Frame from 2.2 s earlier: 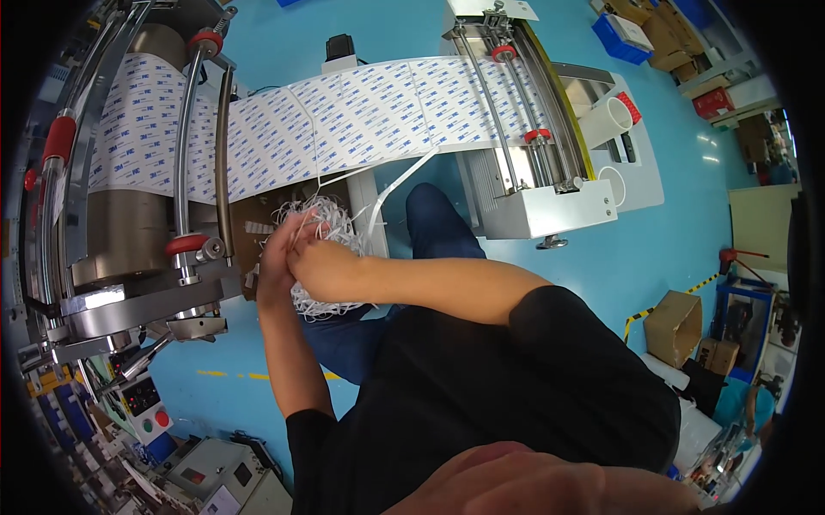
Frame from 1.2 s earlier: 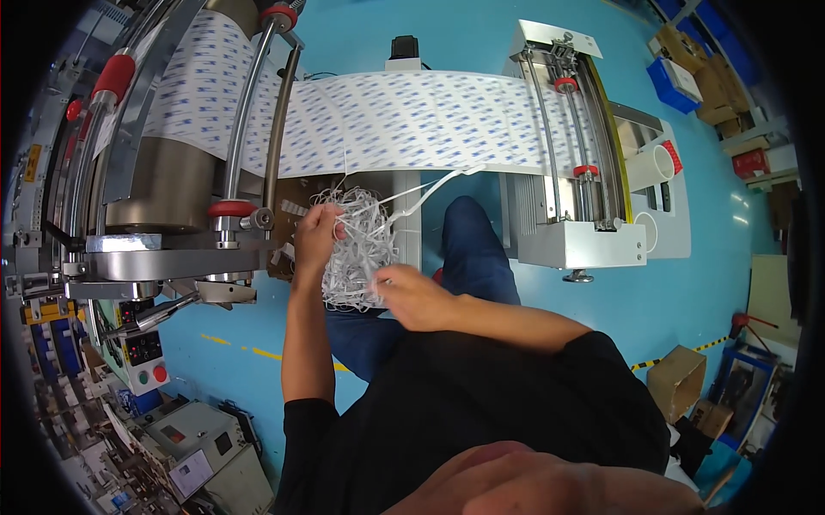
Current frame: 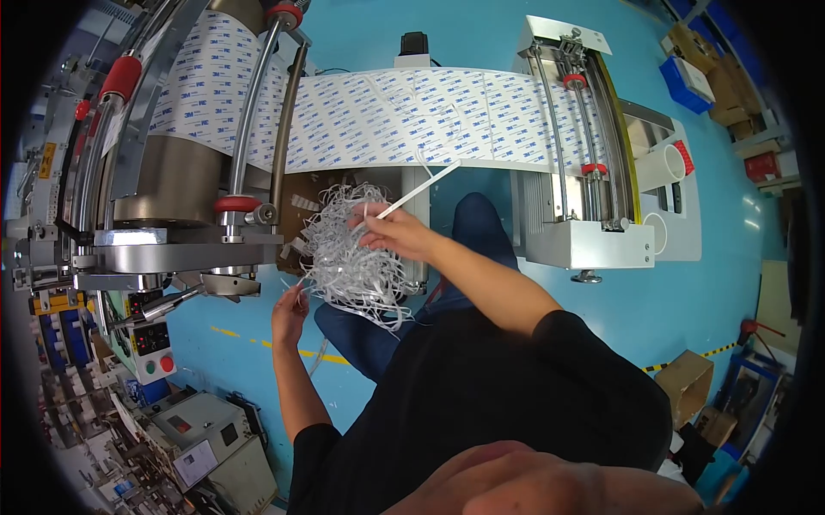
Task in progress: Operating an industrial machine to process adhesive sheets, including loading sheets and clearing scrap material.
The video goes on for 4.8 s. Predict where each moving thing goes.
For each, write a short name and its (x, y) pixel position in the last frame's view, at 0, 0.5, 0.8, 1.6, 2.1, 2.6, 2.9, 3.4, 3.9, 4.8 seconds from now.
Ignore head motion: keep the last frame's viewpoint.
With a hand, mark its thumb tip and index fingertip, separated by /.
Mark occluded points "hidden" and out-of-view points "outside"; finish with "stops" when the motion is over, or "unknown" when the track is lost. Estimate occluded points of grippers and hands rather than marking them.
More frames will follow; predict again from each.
tangle of white scrap strips: (352, 254) (334, 239) (335, 245) (336, 232) (322, 238) (286, 239) (293, 238) (300, 250) (275, 250) (261, 255)
long white edge trim strip: (415, 192) (392, 202) (378, 202) (428, 192) (396, 190) (342, 232) (333, 210) (309, 205) (289, 213) (302, 211)
left hand: (292, 288)/(300, 285) (295, 263)/(292, 264) (400, 98)/(385, 84) (326, 159)/(323, 158) (294, 217)/(291, 217) (252, 248)/(256, 258) (306, 252)/(293, 261) (265, 250)/(261, 233) (230, 292)/(228, 279) (138, 336)/(142, 334)
right hand: (371, 212)/(359, 215) (333, 239)/(329, 249) (313, 255)/(308, 252) (399, 225)/(389, 212) (363, 228)/(354, 223) (294, 305)/(289, 303) (290, 320)/(289, 319) (363, 231)/(360, 229) (238, 244)/(241, 250) (251, 263)/(252, 262)

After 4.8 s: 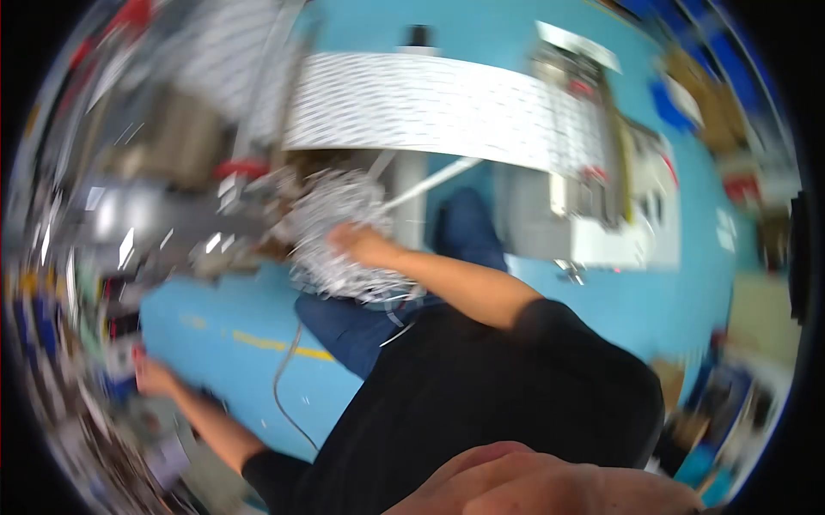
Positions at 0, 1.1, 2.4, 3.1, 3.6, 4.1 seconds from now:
tangle of white scrap strips: (340, 234) (306, 204) (298, 220) (288, 218) (278, 223) (278, 225)
long white edge trim strip: (425, 185) (335, 177) (299, 187) (330, 200) (318, 180) (297, 189)
left hand: (137, 354)/(140, 349) (287, 215)/(289, 214) (221, 255)/(234, 257) (286, 240)/(276, 220) (246, 228)/(245, 221) (224, 248)/(226, 229)
right hand: (336, 246)/(333, 244) (252, 262)/(254, 263) (370, 186)/(365, 181) (276, 224)/(267, 216) (305, 262)/(299, 255) (381, 188)/(382, 167)

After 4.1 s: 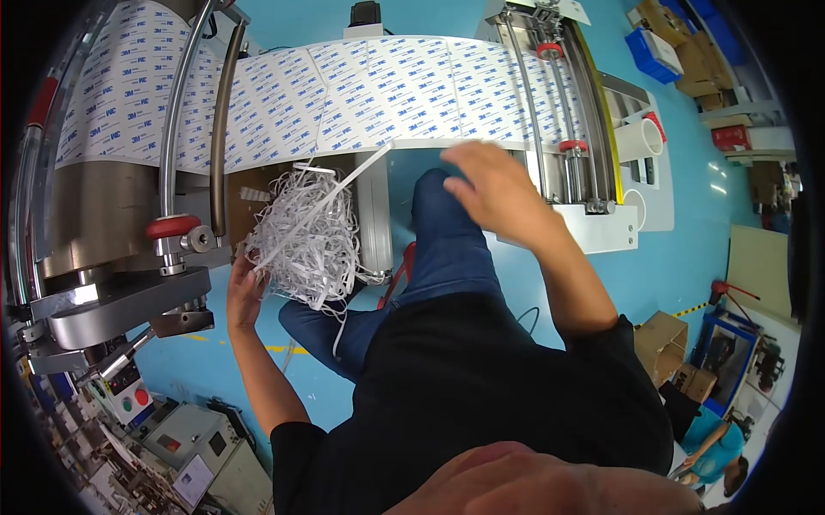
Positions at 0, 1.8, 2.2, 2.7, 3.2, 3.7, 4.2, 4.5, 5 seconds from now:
long white edge trim strip: (335, 192) (405, 182) stops
cut 3M adhesive sheet: hidden hidden hidden hidden hidden (581, 143) (568, 142) (590, 144) (686, 135)
left hand: (251, 272)/(249, 250) (286, 281)/(283, 263) (337, 272)/(336, 255) (392, 256)/(391, 237) (269, 243)/(271, 252) (251, 252)/(242, 257) (246, 267)/(241, 273) (251, 251)/(244, 263) (259, 202)/(250, 232)
right hand: (455, 183)/(452, 157) (477, 134)/(468, 119) (484, 142)/(481, 128) (416, 272)/(400, 252) (639, 229)/(635, 203) (595, 171)/(594, 156) (572, 140)/(572, 123) (596, 146)/(594, 138) (703, 147)/(699, 142)

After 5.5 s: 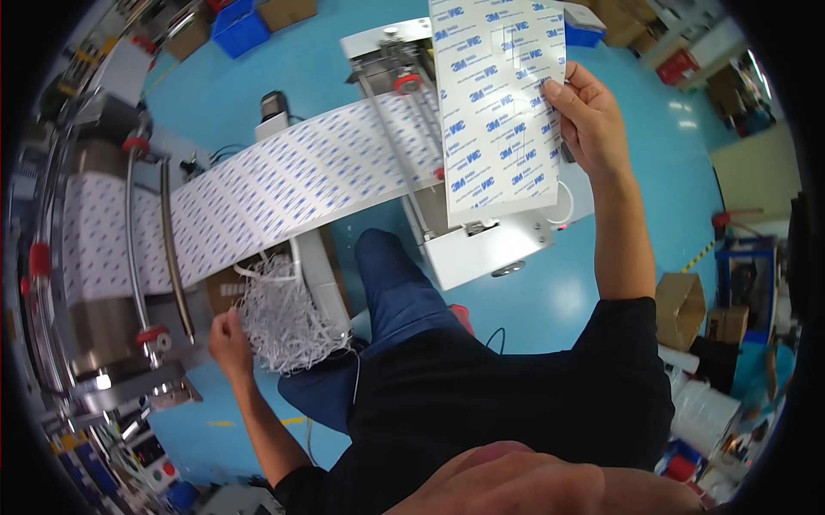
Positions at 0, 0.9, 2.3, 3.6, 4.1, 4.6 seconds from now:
cut 3M adhesive sheet: (499, 103) (314, 215) hidden hidden hidden hidden
left hand: (229, 313)/(230, 315) (282, 285)/(275, 288) (243, 317)/(242, 333) (242, 328)/(242, 341) (216, 337)/(217, 336) (224, 345)/(255, 334)
right hand: (548, 82)/(537, 72) (336, 209)/(341, 132) (551, 126)/(555, 113) (545, 228)/(535, 226) (499, 306)/(497, 303) (277, 365)/(262, 354)

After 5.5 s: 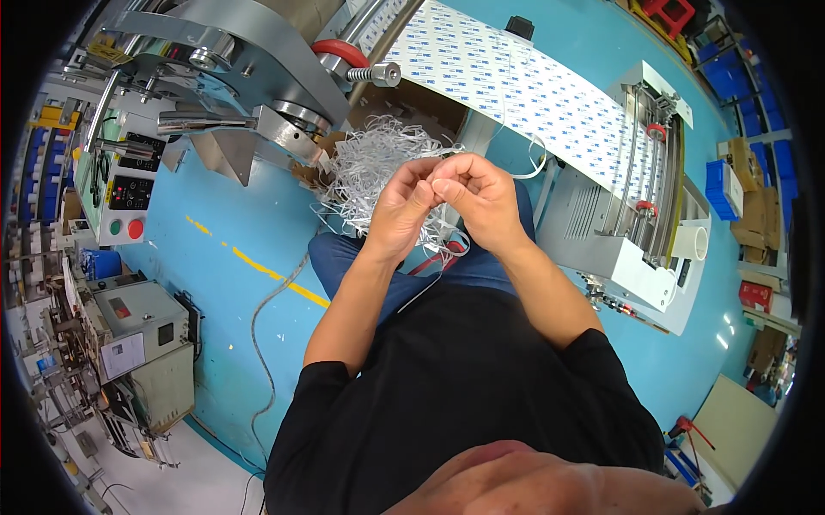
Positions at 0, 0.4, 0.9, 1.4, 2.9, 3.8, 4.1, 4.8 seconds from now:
left hand: (422, 181)/(442, 165) (389, 187)/(404, 184) (434, 189)/(443, 192) (435, 177)/(435, 175) (402, 184)/(410, 186) (409, 197)/(417, 200) (348, 174)/(356, 167) (658, 168)/(646, 169)
right hand: (440, 186)/(437, 179) (456, 174)/(447, 169) (442, 176)/(445, 168) (438, 167)/(444, 161) (444, 174)/(442, 169) (438, 199)/(439, 194) (416, 198)/(416, 184) (668, 230)/(669, 219)

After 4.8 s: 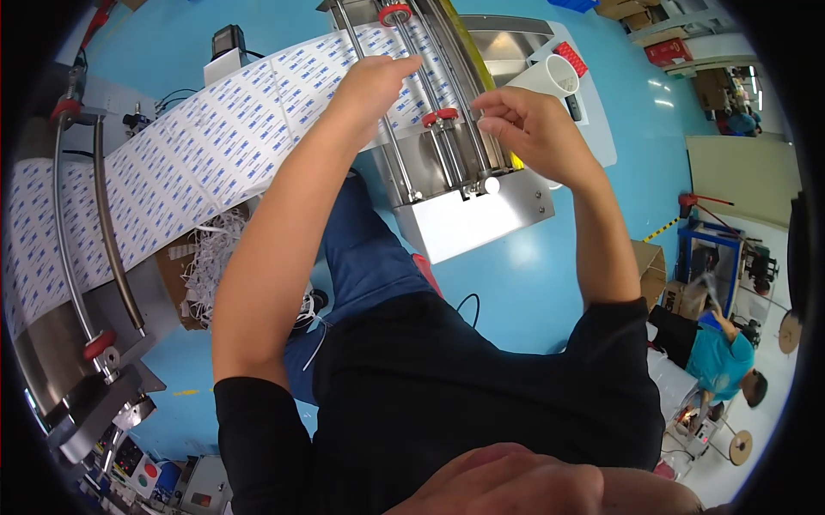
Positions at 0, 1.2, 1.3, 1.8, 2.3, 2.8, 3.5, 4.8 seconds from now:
left hand: (417, 58)/(412, 67) (406, 66)/(415, 73) (377, 78)/(393, 75) (191, 314)/(191, 323) (179, 301)/(170, 294) (183, 301)/(173, 300) (395, 74)/(380, 62) (434, 81)/(431, 90)
right hand: (488, 125)/(482, 106) (430, 60)/(430, 49) (403, 73)/(410, 64) (441, 87)/(443, 81) (470, 106)/(467, 93) (471, 107)/(467, 95) (466, 115)/(461, 101) (454, 120)/(448, 109)

